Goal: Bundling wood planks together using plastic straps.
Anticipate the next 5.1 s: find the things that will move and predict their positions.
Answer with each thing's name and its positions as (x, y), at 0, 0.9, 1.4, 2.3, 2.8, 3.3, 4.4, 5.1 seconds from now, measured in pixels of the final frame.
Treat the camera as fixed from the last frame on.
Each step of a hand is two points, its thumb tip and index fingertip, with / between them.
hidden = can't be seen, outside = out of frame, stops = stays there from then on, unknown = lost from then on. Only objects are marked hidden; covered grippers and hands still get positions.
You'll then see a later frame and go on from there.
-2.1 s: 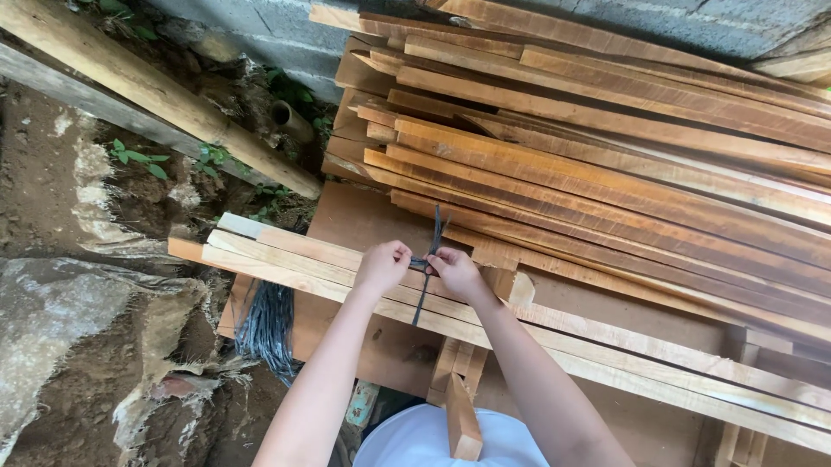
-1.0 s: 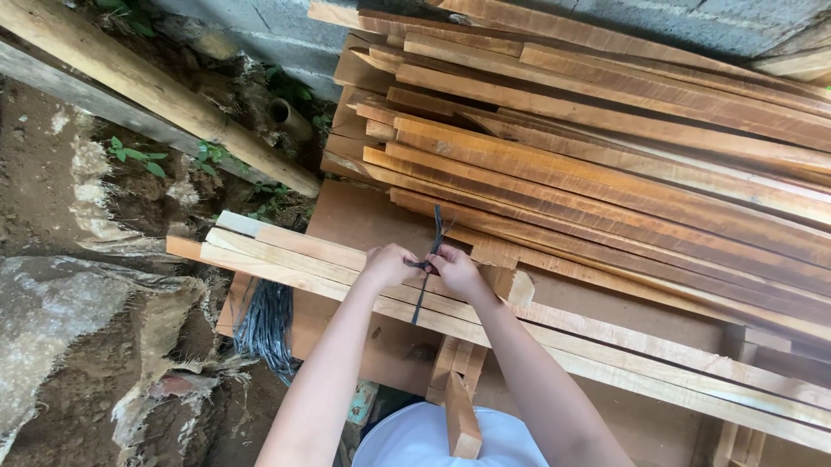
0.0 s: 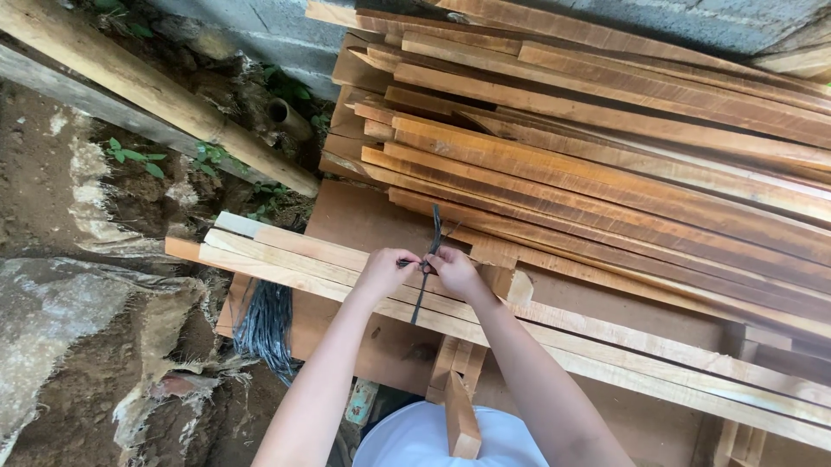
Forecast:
black plastic strap: (426, 267) (423, 270) (425, 271) (426, 275) (426, 261) (424, 270) (406, 279) (406, 279)
left hand: (415, 269)/(419, 265) (419, 266)/(420, 266) (423, 268)/(422, 267) (414, 263)/(415, 261) (420, 256)/(418, 253) (426, 265)/(423, 267) (422, 322)/(414, 275) (288, 340)/(290, 334)
right hand: (429, 257)/(426, 263) (428, 267)/(419, 259) (428, 274)/(436, 279) (434, 286)/(443, 288) (424, 271)/(428, 262) (428, 256)/(426, 264) (445, 326)/(442, 264) (354, 312)/(360, 285)

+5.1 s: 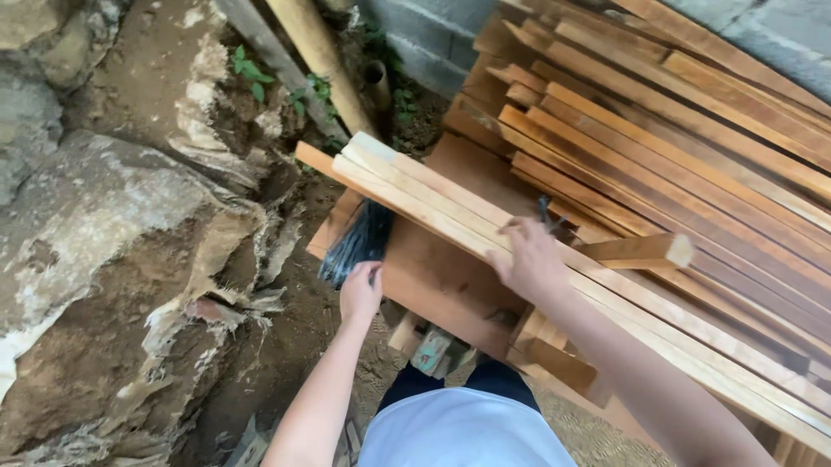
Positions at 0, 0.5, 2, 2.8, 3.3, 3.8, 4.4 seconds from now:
black plastic strap: hidden hidden (749, 393) (770, 365) (787, 370) (780, 436) (789, 430)
left hand: (382, 272)/(383, 268) (375, 260)/(371, 258) (783, 401)/(789, 393) (676, 396)/(724, 345) (686, 401)/(730, 349) (786, 384)/(732, 365) (822, 417)/(743, 375)
right hand: (489, 254)/(501, 232) (383, 287)/(387, 280) (738, 407)/(724, 403) (767, 385)/(769, 380) (781, 388)/(780, 383) (788, 432)/(727, 409) (786, 421)/(735, 401)

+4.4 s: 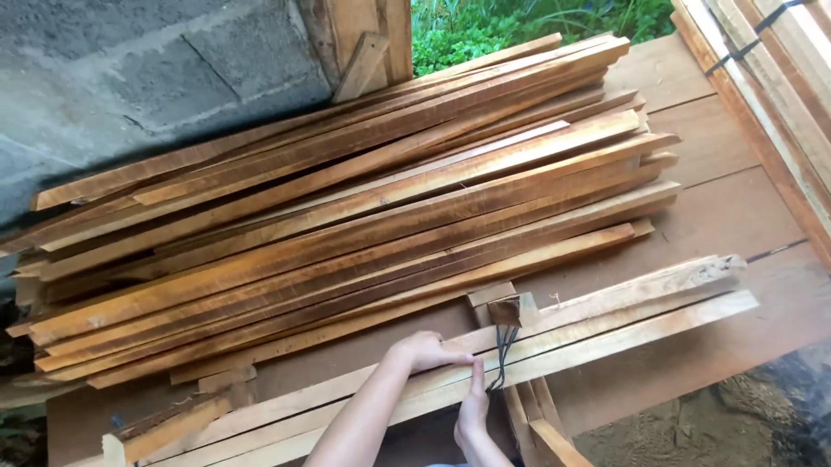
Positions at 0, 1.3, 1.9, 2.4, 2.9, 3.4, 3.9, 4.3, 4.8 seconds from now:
black plastic strap: (501, 357) outside (416, 338) (426, 320) (423, 318) (434, 309) (429, 318) (443, 339) (433, 342)
left hand: (468, 360)/(437, 352) (404, 359)/(402, 346) (431, 341)/(413, 346) (425, 297)/(437, 299) (429, 338)/(408, 345) (435, 296)/(437, 313) (435, 319)/(442, 341) (446, 327)/(447, 341) (427, 313)/(439, 327)
right hand: (481, 363)/(463, 366) (434, 442)/(443, 456) (435, 408)/(425, 412) (442, 409)/(434, 421) (437, 406)/(434, 414) (444, 411)/(438, 424) (474, 438)/(476, 463) (441, 295)/(436, 313) (438, 366)/(434, 365)

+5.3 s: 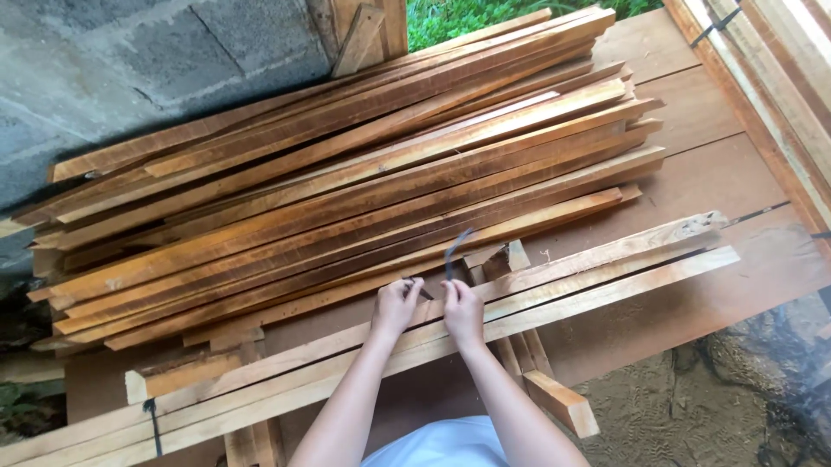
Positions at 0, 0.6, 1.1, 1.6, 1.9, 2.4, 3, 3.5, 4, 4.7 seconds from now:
black plastic strap: (444, 279) (431, 287) (437, 282) (437, 289) (434, 289) (432, 294) (432, 300) (435, 303) (442, 289) (443, 273)
left hand: (421, 284)/(420, 292) (440, 274)/(434, 269) (432, 275)/(436, 289) (435, 290)/(434, 287) (431, 289)/(430, 286) (438, 293)/(435, 290) (436, 289)/(434, 291) (432, 289)/(431, 291) (430, 284)/(428, 280) (439, 287)/(437, 280)
right hand: (447, 285)/(440, 284) (432, 294)/(432, 293) (430, 289)/(427, 290) (437, 281)/(434, 288) (431, 300)/(432, 284) (433, 301)/(437, 307) (431, 311)/(425, 309) (443, 314)/(436, 313) (455, 298)/(447, 301) (438, 263)/(435, 262)

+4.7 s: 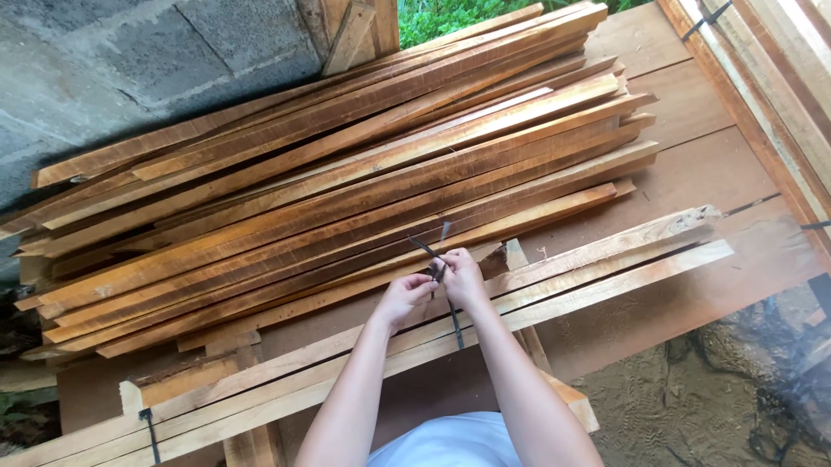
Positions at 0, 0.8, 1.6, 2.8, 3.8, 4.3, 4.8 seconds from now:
black plastic strap: (440, 271) (438, 278) (453, 277) (435, 276) (434, 290) stops
right hand: (436, 261)/(433, 260) (451, 305)/(446, 305) (463, 298)/(457, 299) (440, 284)/(437, 300) (448, 301)/(441, 294) (447, 301)/(444, 297) (446, 300)/(445, 301)

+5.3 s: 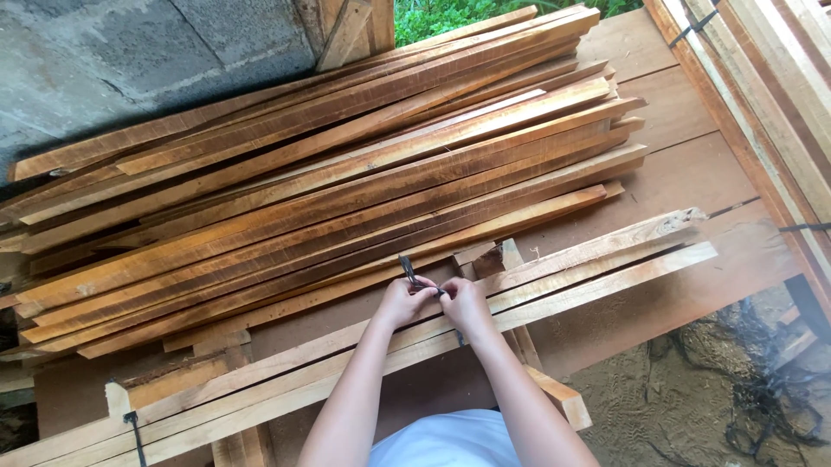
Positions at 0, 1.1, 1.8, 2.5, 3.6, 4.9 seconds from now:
black plastic strap: (434, 288) (433, 273) (438, 274) (424, 265) (422, 270) (436, 266)
left hand: (435, 294)/(435, 287) (417, 271)/(412, 262) (414, 272)/(413, 266) (425, 275)/(427, 271) (418, 275)/(416, 271) (430, 263)/(435, 285)
right hand: (446, 297)/(440, 292) (457, 285)/(453, 286) (455, 251)/(450, 252) (435, 292)/(443, 288) (439, 277)/(435, 276) (435, 275)/(432, 284)

